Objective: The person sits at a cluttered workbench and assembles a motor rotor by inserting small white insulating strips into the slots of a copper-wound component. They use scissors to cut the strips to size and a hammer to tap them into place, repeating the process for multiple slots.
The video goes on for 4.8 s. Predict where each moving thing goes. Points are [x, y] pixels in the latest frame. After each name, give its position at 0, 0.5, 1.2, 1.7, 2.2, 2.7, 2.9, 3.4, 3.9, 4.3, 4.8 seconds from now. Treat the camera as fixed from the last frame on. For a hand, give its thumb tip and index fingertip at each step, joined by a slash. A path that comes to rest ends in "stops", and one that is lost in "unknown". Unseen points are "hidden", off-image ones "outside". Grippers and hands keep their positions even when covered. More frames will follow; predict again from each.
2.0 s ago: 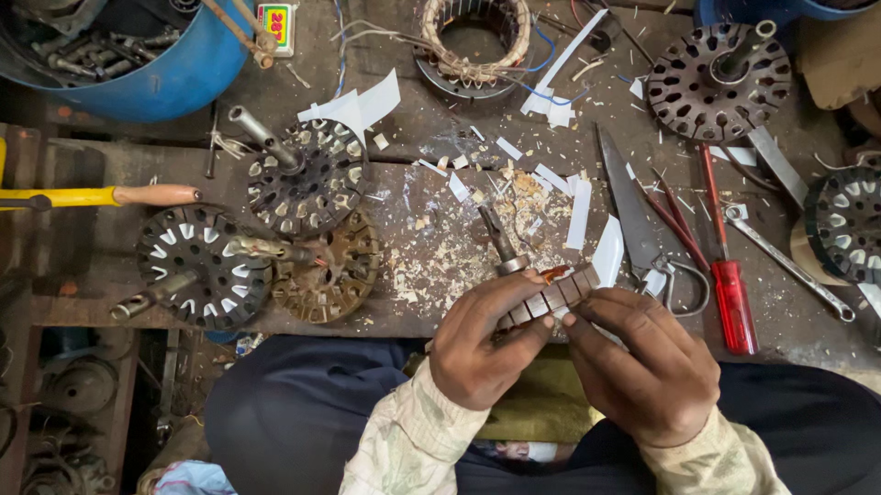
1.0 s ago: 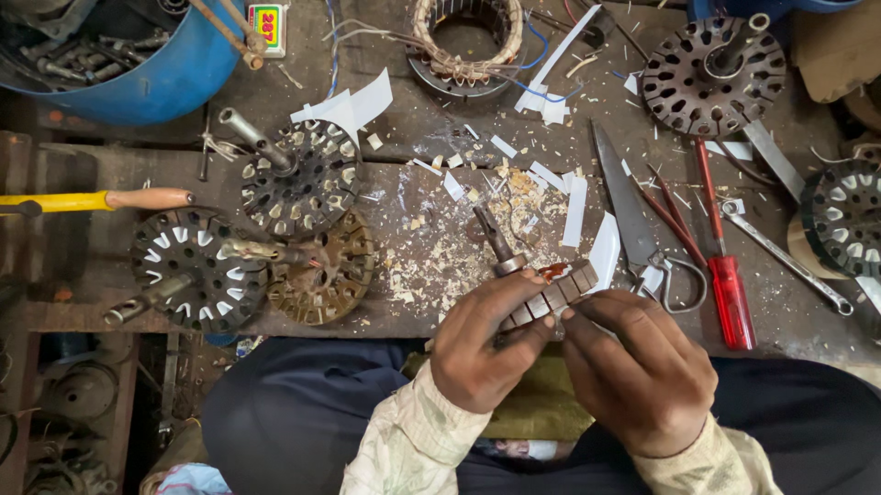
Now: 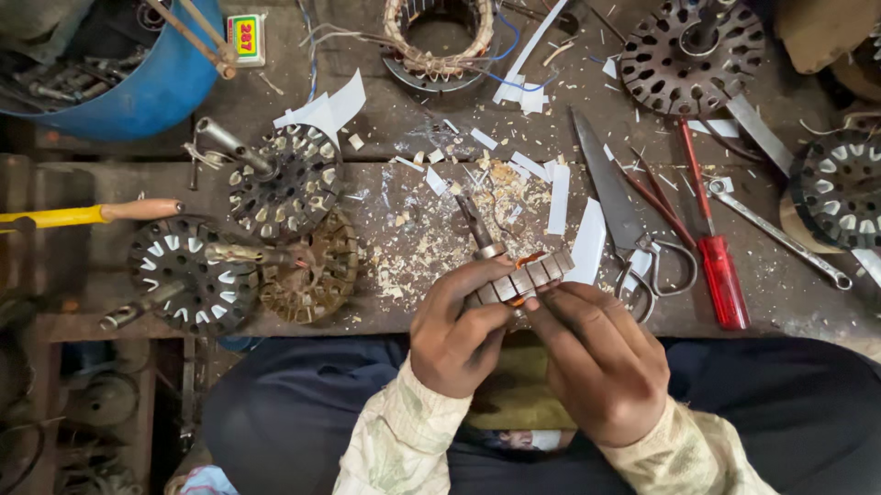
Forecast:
copper-wound rotor with shaft: [519, 276] [522, 280] [529, 279] [533, 277] [531, 278] [534, 281] [537, 278] [534, 273] [522, 281] [513, 276] [509, 277]
small white paper slot liner: hidden hidden [537, 302] [538, 302] [542, 300] [544, 298] [547, 297] [537, 298] [526, 298] [520, 294] [519, 293]
left hand: [509, 310]/[499, 309] [511, 304]/[495, 306] [507, 309]/[508, 304] [509, 307]/[513, 303] [516, 306]/[511, 305] [516, 307]/[516, 307] [513, 310]/[517, 309] [522, 297]/[503, 311] [527, 310]/[477, 291] [519, 302]/[467, 289] [518, 298]/[464, 290]
right hand: [563, 329]/[538, 295] [569, 324]/[543, 302] [554, 322]/[550, 305] [554, 320]/[553, 304] [556, 312]/[561, 301] [559, 315]/[563, 298] [559, 313]/[566, 297] [567, 322]/[551, 291] [544, 306]/[562, 257] [531, 306]/[541, 249] [527, 301]/[540, 252]

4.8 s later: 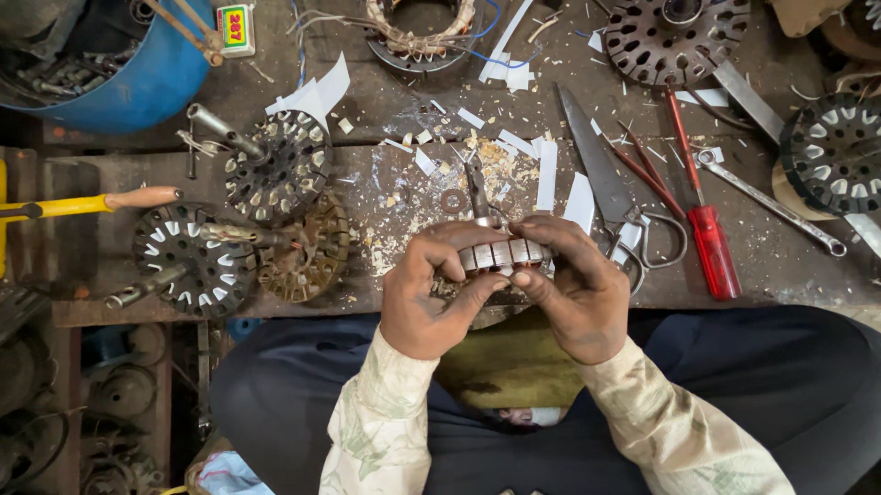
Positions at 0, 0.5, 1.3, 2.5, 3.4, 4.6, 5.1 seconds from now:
copper-wound rotor with shaft: [496, 256] [499, 259] [499, 257] [497, 292] [494, 272] [473, 244] [461, 232]
left hand: [504, 276]/[450, 268] [499, 278]/[456, 259] [496, 274]/[454, 266] [494, 344]/[487, 326] [507, 296]/[500, 248] [460, 255]/[428, 187] [457, 250]/[455, 204]
right hand: [515, 280]/[527, 232] [514, 286]/[527, 237] [513, 276]/[528, 237] [536, 334]/[549, 314] [530, 289]/[545, 273] [520, 286]/[532, 245] [499, 326]/[483, 302]

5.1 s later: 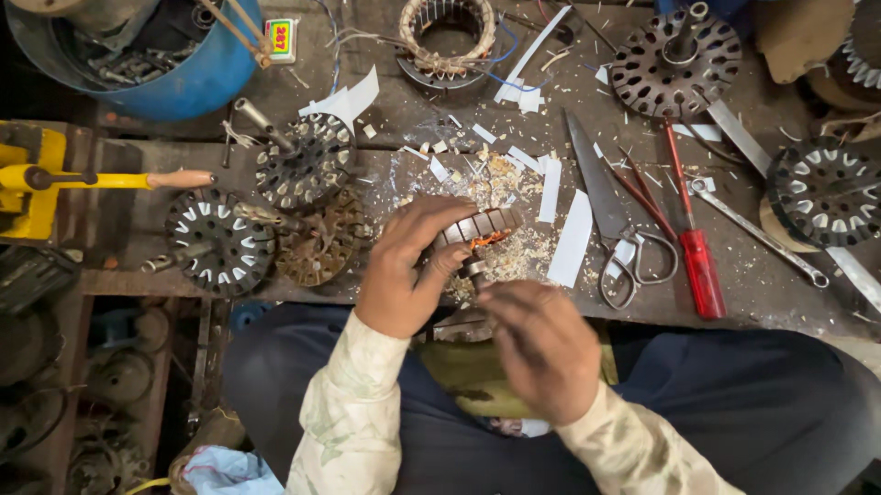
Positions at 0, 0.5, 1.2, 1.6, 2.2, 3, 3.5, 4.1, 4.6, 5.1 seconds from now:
copper-wound rotor with shaft: [472, 231] [473, 229] [461, 199] [467, 193] [464, 212] [463, 181] [456, 165] stops
large metal scissors: [608, 210] [608, 210] [608, 210] [608, 210] [608, 210] [618, 208] [854, 256] [755, 256] [686, 266] [573, 312]
short white paper strip: [621, 257] [621, 257] [621, 257] [621, 257] [621, 257] [621, 257] [621, 257] [613, 287] [556, 212] [591, 223]
left hand: [468, 248]/[469, 207] [473, 253]/[475, 205] [459, 213]/[447, 198] [455, 209]/[454, 195] [450, 213]/[447, 202] [440, 159]/[444, 138] [461, 228]/[452, 220] [578, 322]/[591, 294] [535, 225]/[530, 211] [554, 237]/[550, 221]
right hand: [501, 320]/[489, 294] [500, 257]/[503, 236] [499, 231]/[490, 207] [497, 226]/[484, 203] [570, 242]/[567, 212] [630, 265]/[660, 202] [844, 341]/[794, 264] [740, 327]/[694, 267] [683, 342]/[632, 294] [536, 394]/[550, 325]

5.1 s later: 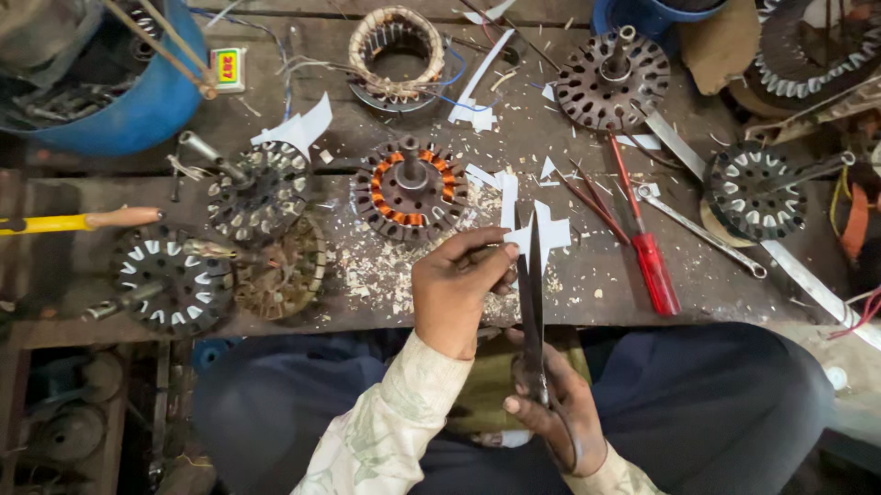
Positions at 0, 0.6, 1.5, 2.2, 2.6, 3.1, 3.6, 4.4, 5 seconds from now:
large metal scissors: [534, 323] [530, 320] [581, 222] [561, 223] stops
short white paper strip: [542, 237] [539, 243] hidden [493, 233] stops
small folded white paper insert: hidden hidden [502, 245] [555, 293] stops
left hand: [509, 253]/[504, 238] [508, 259]/[505, 241] [491, 255]/[489, 232] [543, 296]/[546, 287] [533, 293]/[533, 287] [541, 295]/[545, 284] [545, 301]/[549, 288] [542, 299]/[543, 289] [394, 150]/[385, 145]
right hand: [507, 408]/[515, 338] [511, 400]/[517, 334] [587, 272]/[606, 239] [567, 304]/[572, 286] [557, 305]/[564, 289] [566, 308]/[570, 293] [571, 304]/[573, 287] [560, 318]/[566, 294] [562, 307]/[562, 288]

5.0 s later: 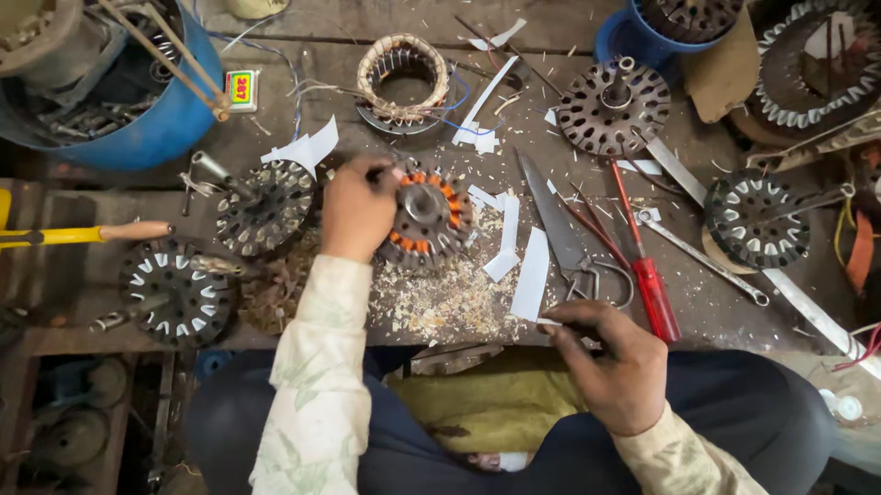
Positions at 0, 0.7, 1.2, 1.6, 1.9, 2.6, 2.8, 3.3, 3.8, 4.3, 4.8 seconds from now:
copper-wound rotor with shaft: [420, 213] [472, 273] [469, 266] [469, 266] [472, 264] [475, 272] [476, 271] [478, 271] [478, 269] [475, 266] [475, 262]
small folded white paper insert: [548, 322] [505, 298] [476, 281] [481, 280] [480, 276] [489, 275] [490, 275] [489, 274] [487, 274] [486, 271] [487, 267]
left hand: [398, 171]/[388, 166] [460, 281]/[464, 251] [450, 274]/[455, 245] [456, 277]/[440, 249] [459, 280]/[446, 252] [455, 300]/[478, 278] [464, 297]/[480, 279] [466, 297]/[480, 281] [453, 303]/[474, 282] [451, 301]/[473, 283] [442, 304]/[447, 294]
right hand: [559, 331]/[559, 312] [519, 313]/[522, 301] [487, 299]/[486, 283] [485, 284]/[493, 282] [486, 282]/[494, 280] [499, 294]/[498, 274] [499, 296]/[498, 276] [503, 290]/[494, 273] [508, 295]/[493, 272] [505, 298]/[494, 271] [502, 291]/[493, 270]

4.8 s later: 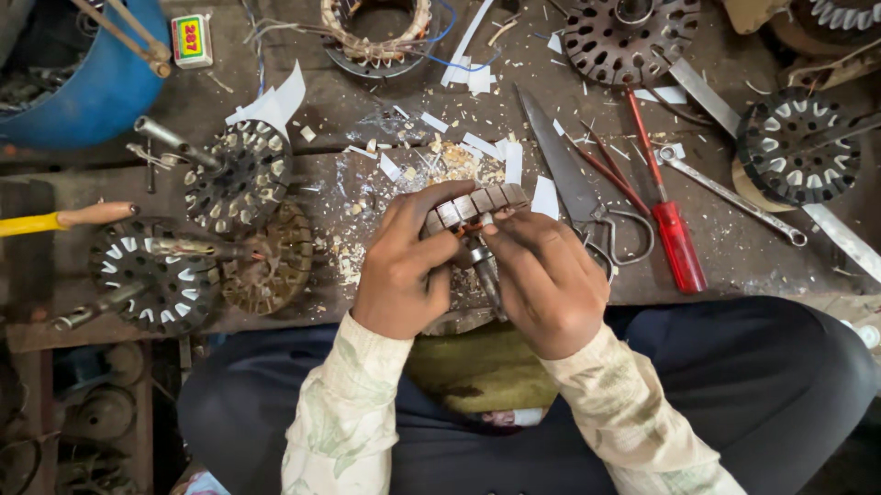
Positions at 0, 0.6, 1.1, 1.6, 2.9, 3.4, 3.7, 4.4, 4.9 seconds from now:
copper-wound rotor with shaft: [474, 212] [475, 212] [474, 217] [472, 219] [475, 218] [477, 216] [469, 214] [457, 206] [454, 206]
left hand: [437, 264]/[441, 254] [442, 259]/[450, 263] [443, 263]/[444, 268] [441, 265]/[442, 270] [450, 266]/[451, 262] [445, 266]/[446, 268] [434, 265]/[435, 271] [455, 224]/[424, 199] [457, 223]/[431, 197]
right hand: [505, 247]/[493, 225] [497, 246]/[501, 234] [497, 251]/[503, 240] [496, 249]/[500, 233] [503, 254]/[489, 223] [509, 265]/[496, 231] [503, 244]/[501, 224] [478, 226]/[493, 206] [486, 218]/[488, 213]

